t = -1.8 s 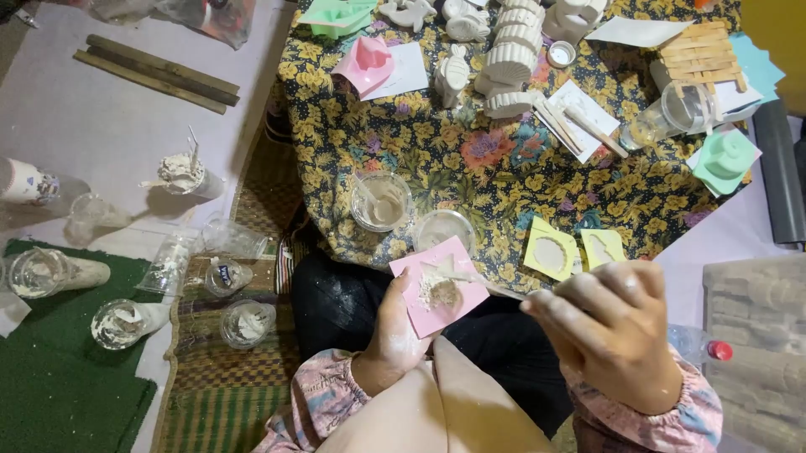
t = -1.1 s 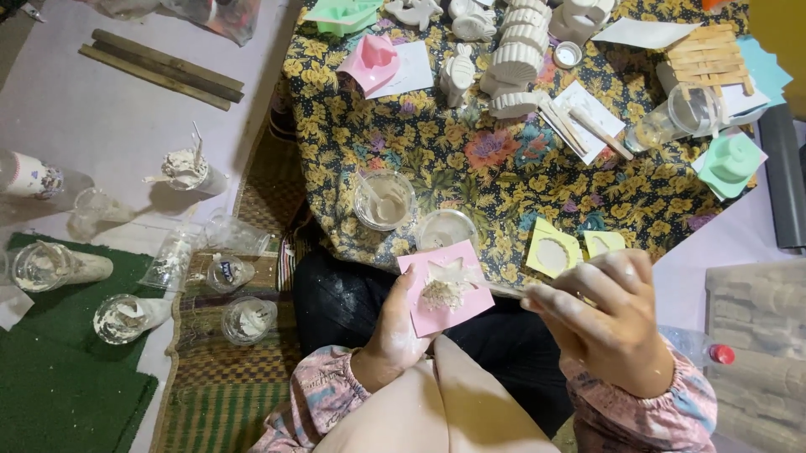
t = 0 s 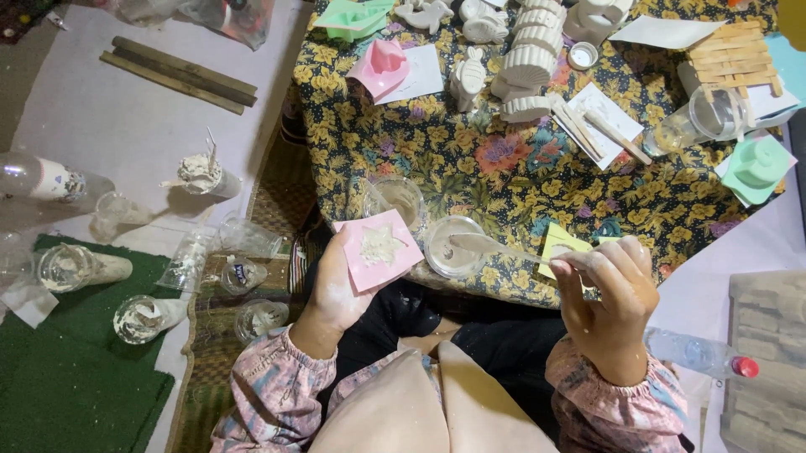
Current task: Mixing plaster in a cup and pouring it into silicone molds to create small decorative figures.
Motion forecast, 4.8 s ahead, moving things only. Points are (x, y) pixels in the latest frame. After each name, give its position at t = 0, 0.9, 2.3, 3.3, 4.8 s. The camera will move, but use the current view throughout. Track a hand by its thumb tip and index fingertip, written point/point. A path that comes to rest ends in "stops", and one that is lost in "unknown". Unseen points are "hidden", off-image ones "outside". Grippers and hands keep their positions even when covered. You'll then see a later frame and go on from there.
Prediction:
pink star silicone mold: (378, 249) (378, 236) (375, 225) (390, 240) (387, 246)
clear plastic spoon: (499, 249) (416, 215) (409, 222) (445, 205) (463, 257)
left hand: (346, 231)/(381, 221) (348, 195)/(387, 203) (335, 203)/(368, 198) (348, 214)/(384, 209) (358, 260)/(376, 227)
right hand: (551, 253)/(558, 262) (451, 206)/(454, 212) (451, 209)/(454, 220) (495, 185)/(493, 206) (512, 253)/(523, 274)

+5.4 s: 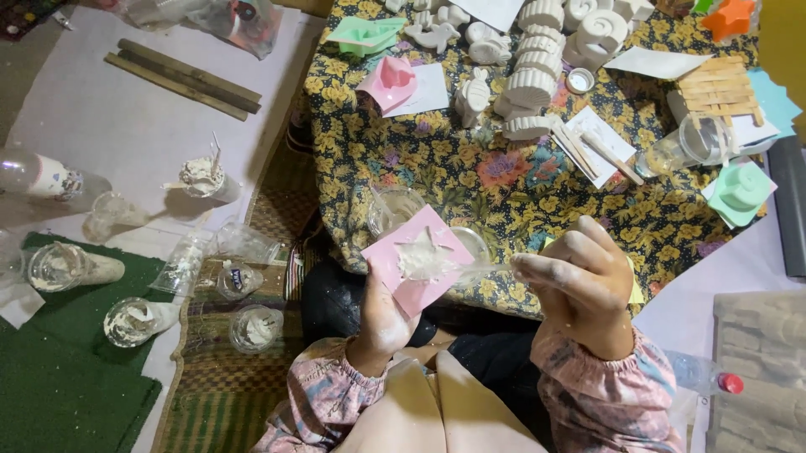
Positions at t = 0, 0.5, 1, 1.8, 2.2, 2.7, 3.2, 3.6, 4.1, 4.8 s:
pink star silicone mold: (418, 259) (424, 262) (421, 262) (334, 263) (352, 267) (398, 272) (461, 316) (470, 330) stops
clear plastic spoon: (469, 269) (458, 269) (470, 263) (562, 194) (661, 247) (612, 143) (606, 151) stops
left hand: (369, 256)/(401, 233) (372, 251)/(408, 236) (370, 254)/(408, 237) (272, 270)/(327, 231) (326, 270)/(357, 235) (362, 299)/(385, 271) (421, 327)/(447, 305) (431, 338)/(461, 312) (432, 338)/(462, 308) (429, 332)/(456, 312)
right hand: (520, 256)/(514, 268) (503, 262)/(498, 267) (533, 242)/(530, 254) (616, 209)/(607, 212) (684, 287)/(680, 277) (631, 171)/(637, 155) (659, 303)/(679, 291) (585, 302)/(595, 298) (579, 300)/(585, 299) (565, 301)/(569, 302)

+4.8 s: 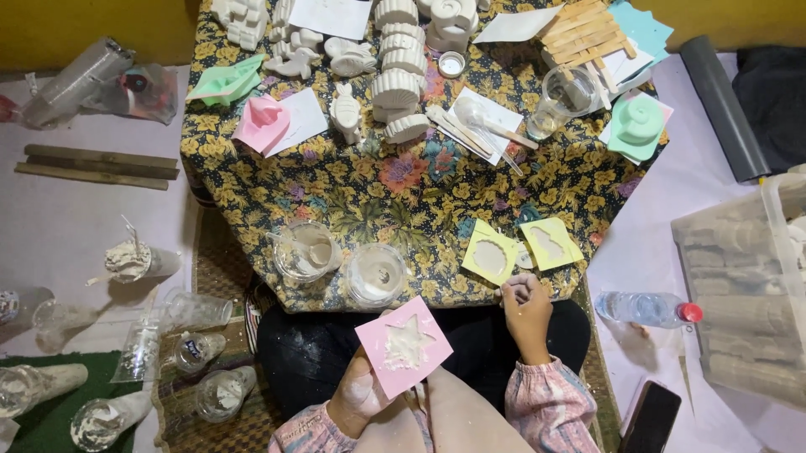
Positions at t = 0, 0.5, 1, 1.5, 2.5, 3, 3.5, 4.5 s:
pink star silicone mold: (404, 346) (409, 346) (391, 328) (260, 270) (245, 126) (232, 130) (231, 182) (262, 253)
pink deep figure silicone mold: (261, 122) (261, 122) (261, 122) (261, 122) (431, 54) (484, 115) (483, 162) (493, 236)
left hand: (364, 362)/(393, 331) (377, 344)/(407, 337) (362, 336)/(389, 322) (216, 284)/(239, 254) (232, 128)/(230, 100) (219, 143)/(226, 119) (193, 230)/(211, 176) (250, 270)/(251, 227)
right hand: (502, 284)/(507, 285) (526, 276)/(520, 262) (476, 270)/(469, 258) (316, 171)/(311, 153) (421, 89)/(445, 64) (493, 155)/(509, 120) (493, 198)/(504, 170) (507, 262)/(510, 242)

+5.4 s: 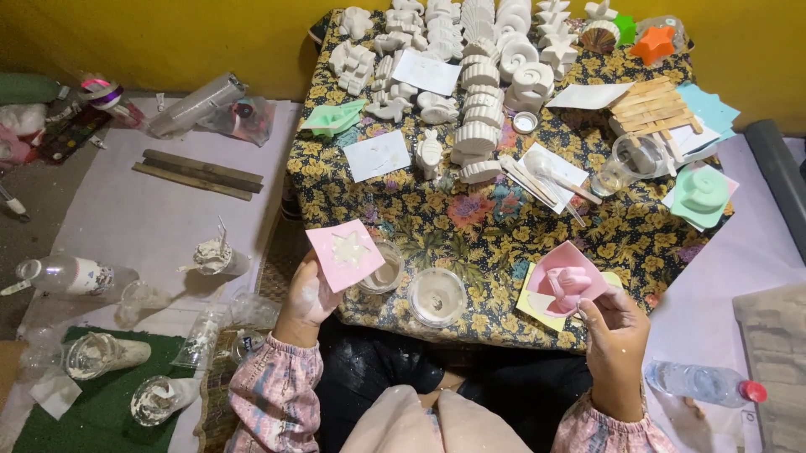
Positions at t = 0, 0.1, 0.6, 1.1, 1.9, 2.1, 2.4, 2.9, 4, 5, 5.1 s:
pink star silicone mold: (345, 254) (348, 257) (342, 217) (357, 142) (334, 149) (335, 149) (343, 152) (356, 144) (374, 148) stops
pink deep figure silicone mold: (565, 281) (566, 282) (582, 282) (608, 291) (609, 291) (603, 289) (600, 291) (587, 290) (521, 276) (489, 404) (484, 397)
left hand: (320, 261)/(328, 243) (325, 261)/(333, 241) (330, 223)/(336, 189) (356, 129)/(357, 129) (320, 158)/(329, 135) (322, 159)/(334, 137) (302, 139)/(340, 124) (334, 138)/(352, 133) (352, 128)/(320, 119) (468, 402)/(479, 395) (461, 399)/(469, 394)
right hand: (580, 305)/(586, 285) (582, 306)/(586, 287) (598, 305)/(600, 299) (620, 316)/(622, 304) (623, 316)/(627, 305) (620, 315)/(623, 309) (615, 316)/(618, 302) (602, 314)/(603, 301) (539, 274)/(530, 263) (508, 400)/(491, 384) (507, 397)/(493, 382)

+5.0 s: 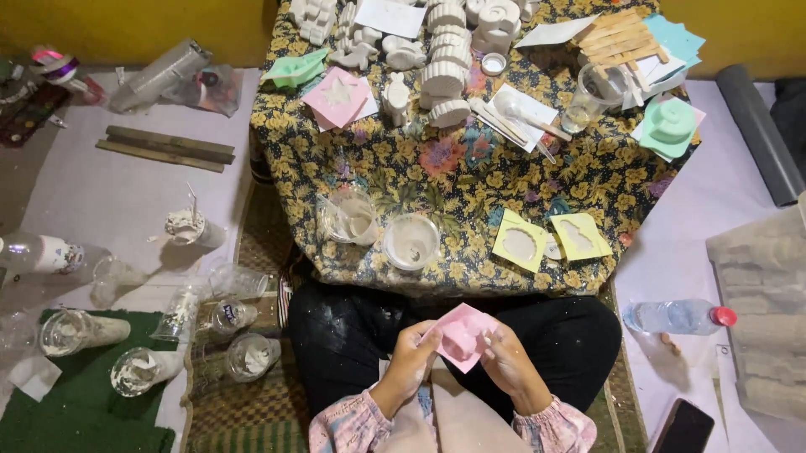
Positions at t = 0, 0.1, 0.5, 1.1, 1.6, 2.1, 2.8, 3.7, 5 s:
pink deep figure silicone mold: (462, 336) (459, 332) (485, 261) (454, 229) stops
clear plastic cup of plaster: (411, 242) (411, 242) (411, 242) (415, 263) (414, 290) (396, 261) (394, 245) stops
yellow shell silicone mold: (519, 242) (519, 242) (519, 242) (519, 242) (519, 242) (519, 242) (505, 255) stops
woven popsicle stick fan: (617, 39) (617, 39) (617, 39) (617, 39) (617, 39) (617, 39) (617, 39) (617, 39) (697, 0)
left hand: (441, 333)/(452, 328) (435, 333)/(443, 329) (405, 315)/(379, 289) (428, 261)/(395, 244) (417, 276)/(391, 259) (416, 263)/(378, 252) (426, 279)/(371, 264) (330, 287)/(309, 279) (309, 280)/(299, 281)
right hand: (481, 331)/(465, 320) (481, 331)/(467, 320) (494, 291)/(486, 269) (504, 283)/(502, 264) (544, 270)/(558, 259) (532, 272)/(539, 261) (534, 270)/(534, 258) (552, 263)/(555, 288) (693, 88)/(702, 79)

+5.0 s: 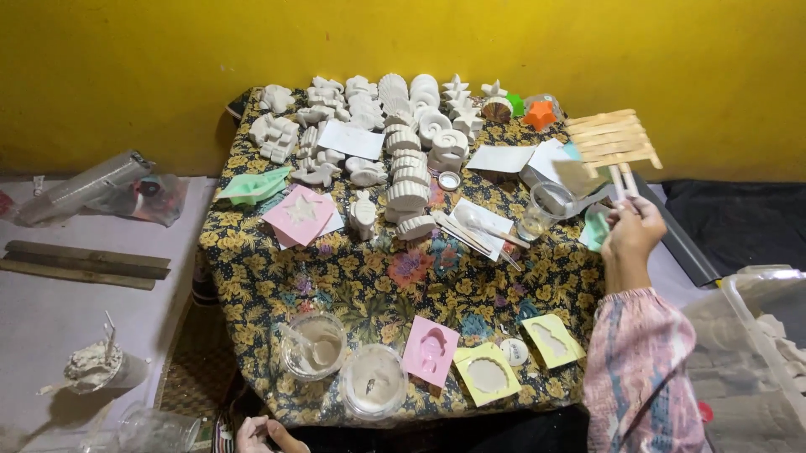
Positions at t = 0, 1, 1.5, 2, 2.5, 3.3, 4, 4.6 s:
woven popsicle stick fan: (611, 138) (649, 407) (599, 407) outside outside (647, 322) (557, 442) outside
left hand: (267, 418)/(253, 418) outside (261, 448)/(251, 435) stops
right hand: (623, 202)/(628, 195) (699, 372)/(695, 372) (593, 414)/(598, 389) outside/(583, 440) outside (606, 389)/(615, 376) outside outside

